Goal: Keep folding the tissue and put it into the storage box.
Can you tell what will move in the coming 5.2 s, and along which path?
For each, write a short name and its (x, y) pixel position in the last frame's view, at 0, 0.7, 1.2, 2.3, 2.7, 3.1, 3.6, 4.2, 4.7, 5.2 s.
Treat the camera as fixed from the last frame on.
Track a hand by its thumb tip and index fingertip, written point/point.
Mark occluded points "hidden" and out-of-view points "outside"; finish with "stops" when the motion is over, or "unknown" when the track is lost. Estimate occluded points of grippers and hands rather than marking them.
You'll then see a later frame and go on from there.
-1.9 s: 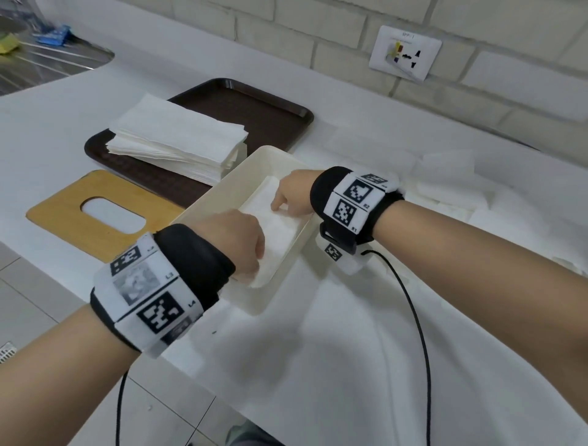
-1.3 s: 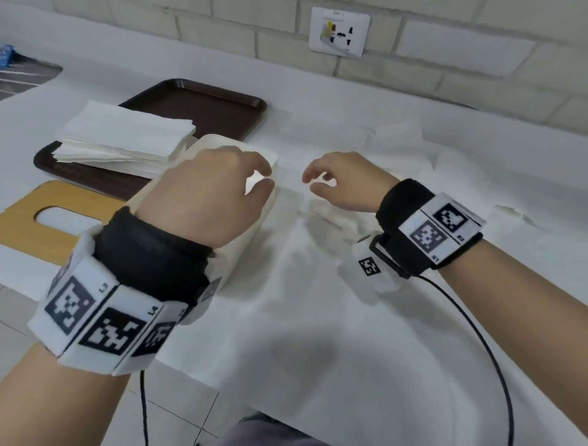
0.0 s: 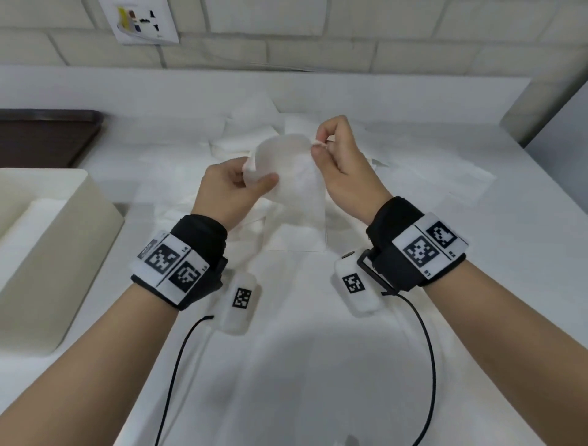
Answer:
white tissue stack: (292, 184) (243, 189) (200, 175) (233, 191) (242, 198) (233, 197) (239, 197) (236, 198) (222, 183) (259, 199)
white tissue: hidden (303, 235) (281, 168) hidden hidden hidden hidden hidden hidden hidden
white tissue: hidden hidden hidden hidden hidden (298, 183) (299, 183) (297, 124) (268, 167) (263, 197)
left hand: (274, 172)/(273, 172) (210, 178)/(218, 187) (172, 176)/(175, 164) (190, 158)/(201, 175) (221, 165)/(223, 157) (203, 182)/(215, 171) (211, 194)/(218, 169) (202, 189)/(222, 156) (215, 161)/(235, 166) (244, 159)/(254, 167)
right hand: (314, 144)/(316, 145) (320, 231)/(298, 224) (306, 159)/(299, 165) (256, 155)/(263, 149) (277, 158)/(288, 147) (300, 199)/(302, 168) (309, 176)/(306, 179) (314, 94)/(306, 100) (270, 95)/(253, 75) (279, 116)/(271, 116)

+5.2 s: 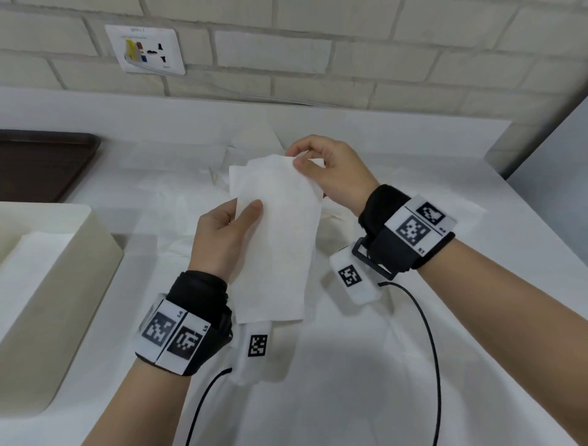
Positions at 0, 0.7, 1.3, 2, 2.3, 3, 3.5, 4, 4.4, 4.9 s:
white tissue stack: (274, 239) (252, 247) (251, 246) (272, 260) (252, 239) (272, 217) (290, 227) (302, 230) (305, 178) (311, 187)
white tissue: hidden (301, 181) (296, 160) (263, 192) (295, 182) hidden hidden hidden hidden hidden
left hand: (260, 200)/(271, 208) (222, 215)/(231, 205) (215, 225)/(236, 199) (266, 216)/(263, 208) (243, 194)/(255, 183) (265, 201)/(221, 148) (273, 225)/(263, 199) (287, 241)/(282, 215) (311, 228)/(287, 178) (290, 215)/(283, 186)
right hand: (294, 157)/(286, 157) (308, 201)/(302, 163) (325, 136)/(323, 94) (285, 187)/(283, 176) (313, 152)/(298, 146) (276, 210)/(285, 184) (314, 211)/(317, 196) (314, 227)/(322, 206) (318, 213)/(329, 189) (328, 218)/(334, 199)

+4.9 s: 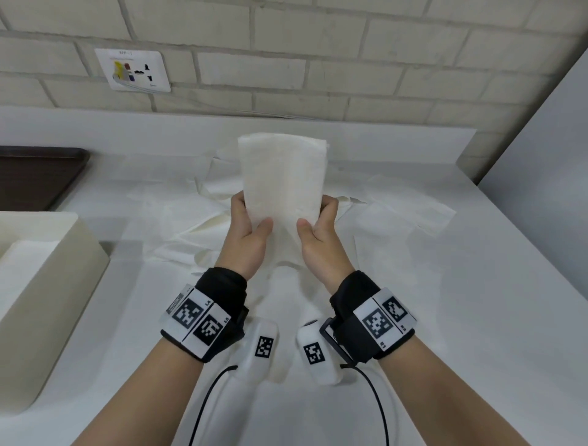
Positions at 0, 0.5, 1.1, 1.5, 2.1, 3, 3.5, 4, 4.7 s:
white tissue stack: (283, 191) (284, 209) (277, 222) (273, 235) (271, 226) (73, 259) outside (1, 309) outside
left hand: (265, 217)/(257, 191) (265, 219)/(265, 202) (258, 220)/(252, 192) (252, 233)/(249, 214) (249, 219)/(233, 207) (42, 295)/(29, 232) outside outside outside/(44, 332)
right hand: (300, 219)/(305, 201) (295, 225)/(295, 206) (314, 209)/(294, 194) (315, 225)/(294, 210) (287, 210)/(280, 204) (132, 192)/(108, 165) (35, 221)/(21, 225) (48, 241)/(48, 245) (35, 268)/(35, 277)

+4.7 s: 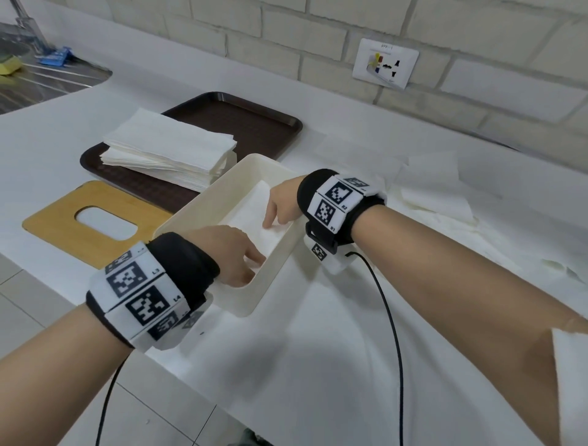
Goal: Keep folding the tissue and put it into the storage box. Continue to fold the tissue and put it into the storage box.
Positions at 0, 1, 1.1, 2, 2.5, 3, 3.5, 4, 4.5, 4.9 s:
white tissue stack: (255, 223) (244, 225) stops
white tissue stack: hidden (394, 255) (394, 255) (419, 219) (406, 201) (433, 208) (426, 244) (434, 236) (438, 223) (414, 235)
white tissue: hidden hidden hidden (443, 255) (469, 240) (463, 248) (438, 258) (438, 237) hidden hidden
left hand: (249, 268)/(269, 264) (404, 242)/(394, 243) (397, 251)/(385, 238) (414, 215)/(415, 203) (387, 179)/(401, 181) (430, 203)/(442, 180) (440, 191)/(458, 202) (429, 178)/(438, 202) (431, 186)/(446, 176) (393, 213)/(402, 193)
right hand: (276, 210)/(265, 216) (403, 283)/(410, 241) (392, 276)/(398, 237) (460, 196)/(460, 211) (497, 183)/(487, 183) (463, 189)/(462, 187) (464, 180)/(454, 178) (473, 161)/(465, 161) (471, 164)/(471, 158) (450, 210)/(465, 216)

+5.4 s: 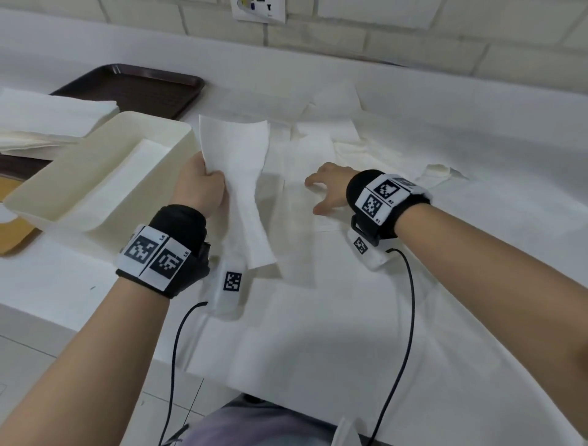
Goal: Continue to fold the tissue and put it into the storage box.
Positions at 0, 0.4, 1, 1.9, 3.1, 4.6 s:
white tissue stack: (239, 189) (257, 198) (252, 182) (255, 167) (250, 158) (266, 150)
white tissue: (308, 179) (304, 169) (315, 146) (318, 111) (284, 150) (293, 142)
left hand: (215, 174)/(224, 161) (229, 186)/(243, 169) (224, 173)/(235, 152) (233, 149)/(243, 132) (235, 122)/(252, 114) (254, 107)/(268, 105)
right hand: (314, 211)/(307, 183) (330, 174)/(310, 170) (348, 139)/(350, 111) (341, 90)/(333, 99) (312, 118)/(309, 103) (302, 112)/(297, 120)

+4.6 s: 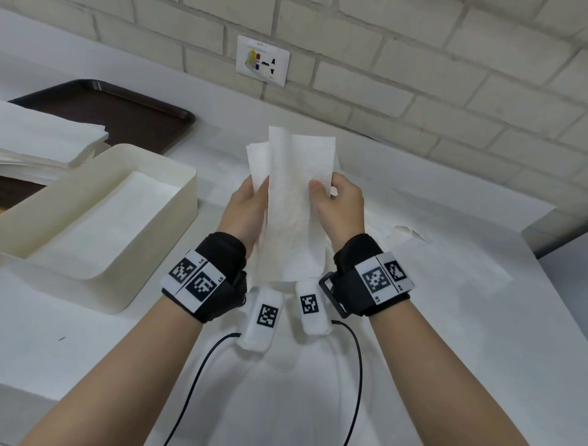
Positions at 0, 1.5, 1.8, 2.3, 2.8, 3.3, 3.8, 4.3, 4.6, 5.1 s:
white tissue stack: (276, 207) (271, 193) (262, 197) (259, 204) (255, 213) (252, 212) (263, 227) (268, 208) (273, 208) (273, 206)
white tissue: hidden hidden (301, 219) (296, 211) (308, 201) (317, 168) (301, 175) (275, 204) (282, 205) hidden
left hand: (273, 171)/(282, 169) (255, 195)/(255, 168) (246, 202)/(247, 176) (243, 211)/(242, 183) (236, 205)/(237, 189) (234, 205)/(236, 185) (246, 198)/(250, 189) (249, 178)/(253, 175) (249, 190)/(258, 179) (245, 181)/(255, 172)
right hand: (312, 180)/(306, 184) (291, 201)/(290, 186) (291, 247)/(289, 220) (299, 217)/(296, 220) (320, 176)/(316, 176) (340, 164)/(350, 145) (314, 174)/(313, 131) (294, 204)/(296, 188) (305, 209)/(302, 165) (289, 210)/(300, 169)

